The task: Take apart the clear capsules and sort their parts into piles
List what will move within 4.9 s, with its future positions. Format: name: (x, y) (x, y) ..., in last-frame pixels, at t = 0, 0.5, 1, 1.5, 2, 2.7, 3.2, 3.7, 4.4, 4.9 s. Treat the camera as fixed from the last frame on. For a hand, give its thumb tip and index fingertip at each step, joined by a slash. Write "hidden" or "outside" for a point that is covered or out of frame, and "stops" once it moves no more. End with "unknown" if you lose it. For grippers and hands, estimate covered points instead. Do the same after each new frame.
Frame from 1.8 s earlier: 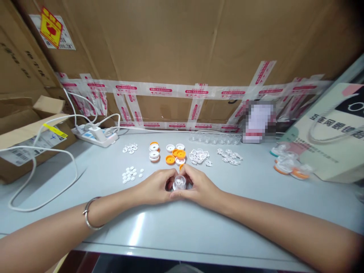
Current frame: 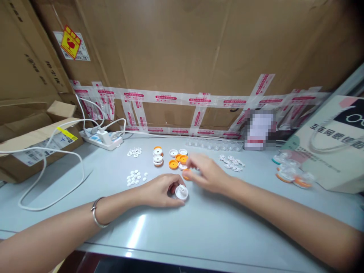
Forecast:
white plastic basket stem: (182, 190) (183, 183) (184, 179) (188, 173) (183, 167) (186, 176) (186, 176) (174, 162) (182, 170) (183, 170)
small white perforated flap: hidden hidden hidden hidden (185, 167) (187, 176) (187, 176) (200, 153) hidden hidden
left hand: (183, 203)/(184, 191) (187, 197)/(178, 189) (184, 194)/(183, 188) (186, 187)/(186, 170) (181, 171)/(185, 163) (178, 180)/(187, 174) (179, 181)/(189, 175) (173, 167)/(177, 160) (180, 171)/(181, 169) (177, 172)/(183, 167)
right hand: (184, 167)/(188, 165) (180, 190)/(182, 184) (185, 182)/(181, 182) (184, 181)/(190, 177) (187, 172)/(181, 167) (185, 176)/(178, 170) (185, 175)/(180, 171) (201, 155)/(199, 155) (184, 172)/(178, 169) (185, 170)/(177, 169)

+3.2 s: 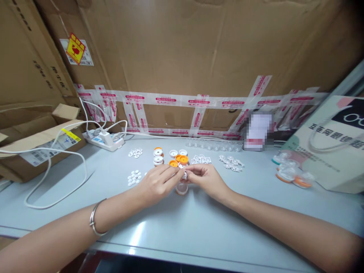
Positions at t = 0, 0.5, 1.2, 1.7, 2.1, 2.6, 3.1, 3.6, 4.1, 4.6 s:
white plastic basket stem: (184, 175) (172, 162) (181, 170) (182, 170) (182, 173) (185, 172) (180, 168) (178, 172) (231, 151) hidden
small white perforated flap: (185, 175) (198, 154) hidden hidden hidden hidden hidden hidden hidden hidden
small white perforated flap: hidden hidden (181, 170) (182, 170) (183, 173) (187, 170) (207, 162) hidden hidden hidden
left hand: (178, 180)/(187, 174) (172, 166)/(176, 160) (178, 171)/(180, 169) (175, 172)/(182, 167) (175, 176)/(182, 171) (178, 178)/(183, 171) (174, 172)/(180, 166) (177, 176)/(182, 168) (179, 182)/(184, 169) (182, 200)/(179, 184)
right hand: (183, 174)/(178, 171) (199, 155)/(197, 156) (183, 172)/(177, 169) (183, 169)/(176, 169) (184, 174)/(175, 171) (186, 168)/(183, 170) (208, 162)/(209, 164) (181, 173)/(179, 172) (230, 148)/(230, 148) (214, 160)/(216, 162)

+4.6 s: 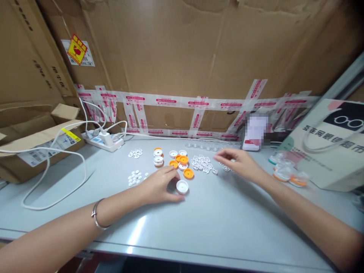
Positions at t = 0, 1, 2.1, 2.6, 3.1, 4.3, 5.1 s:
white round capsule cap: (183, 186) (187, 168) (183, 165) stops
left hand: (183, 199)/(180, 183) (182, 199)/(181, 189) (183, 199)/(180, 187) (181, 190)/(181, 189) (179, 190)/(175, 193) (170, 184)/(167, 182) (183, 198)/(177, 191)
right hand: (214, 159)/(215, 162) (188, 174)/(184, 166) (183, 187)/(183, 185) (181, 195)/(181, 190) (181, 195)/(180, 193) (183, 189)/(183, 193) (182, 192)/(184, 195)

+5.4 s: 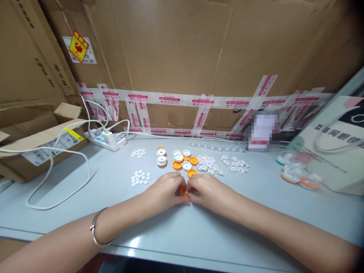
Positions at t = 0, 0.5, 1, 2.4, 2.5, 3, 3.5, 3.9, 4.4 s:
orange round capsule base: (184, 193) (185, 191) (186, 194) (184, 191) (184, 191) (186, 190) (189, 166) (179, 156) (161, 157)
small white gear: hidden (186, 191) (183, 175) hidden hidden hidden (158, 151) hidden hidden
left hand: (190, 202)/(183, 193) (189, 199)/(183, 190) (183, 175)/(186, 177) (182, 189)/(178, 189) (182, 189)/(177, 190) (183, 191)/(177, 193) (157, 152)/(157, 154) (120, 157)/(123, 158) (126, 164)/(128, 164)
right hand: (189, 194)/(191, 198) (190, 191)/(190, 194) (185, 176)/(183, 176) (182, 196)/(180, 186) (183, 195)/(180, 186) (184, 193)/(181, 186) (188, 173)/(187, 164) (178, 160)/(175, 155) (159, 161)/(156, 155)

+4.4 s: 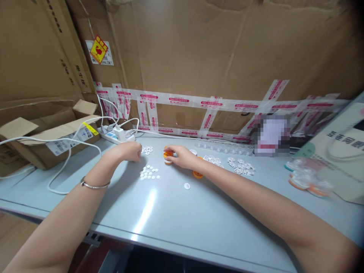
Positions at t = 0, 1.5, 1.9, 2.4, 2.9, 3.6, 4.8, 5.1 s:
small white gear: (187, 186) (183, 176) (144, 142) (143, 148) hidden hidden hidden hidden
clear capsule cover: hidden (226, 190) (193, 181) (193, 181) (192, 185) (195, 188) (193, 206) (193, 204)
white and orange capsule base: hidden (225, 198) (191, 186) (191, 187) (191, 189) (193, 194) (190, 213) (189, 211)
white plastic basket stem: hidden (226, 192) (193, 182) (193, 183) (191, 186) (194, 190) (191, 207) (191, 205)
left hand: (136, 159)/(137, 159) (181, 174)/(181, 177) (142, 144)/(143, 145) (141, 146)/(144, 145) (159, 140)/(161, 139) (199, 206)/(189, 193) (195, 216)/(190, 206) (194, 215)/(187, 206)
right hand: (167, 158)/(164, 152) (223, 194)/(220, 186) (190, 189)/(190, 174) (193, 190)/(193, 183) (191, 194)/(193, 185) (192, 200)/(198, 192) (192, 219)/(194, 207) (189, 222)/(192, 207)

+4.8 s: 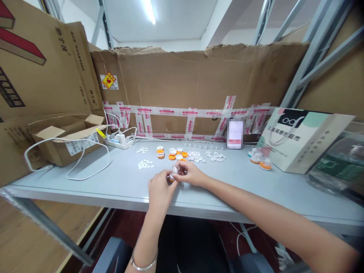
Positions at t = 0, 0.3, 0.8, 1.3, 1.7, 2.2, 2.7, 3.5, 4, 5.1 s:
clear capsule cover: (175, 171) (175, 171) (176, 170) (176, 163) (182, 139) (179, 141) (178, 145) stops
white plastic basket stem: (174, 172) (174, 173) (175, 173) (174, 175) (174, 174) (173, 171) (172, 172) (174, 168) (174, 168) (173, 162)
left hand: (176, 177)/(174, 174) (176, 179)/(173, 176) (178, 179)/(174, 178) (179, 180)/(174, 178) (176, 179)/(174, 173) (174, 178)/(170, 167) (174, 177)/(168, 166) (175, 174)/(173, 168) (176, 173)/(174, 173) (172, 166)/(174, 158)
right hand: (173, 177)/(176, 172) (172, 179)/(175, 174) (172, 178)/(176, 168) (175, 170)/(174, 160) (180, 139)/(179, 136) (177, 141)/(176, 137) (172, 173)/(169, 172) (175, 168)/(173, 171) (174, 169)/(173, 171) (173, 162)/(173, 166)

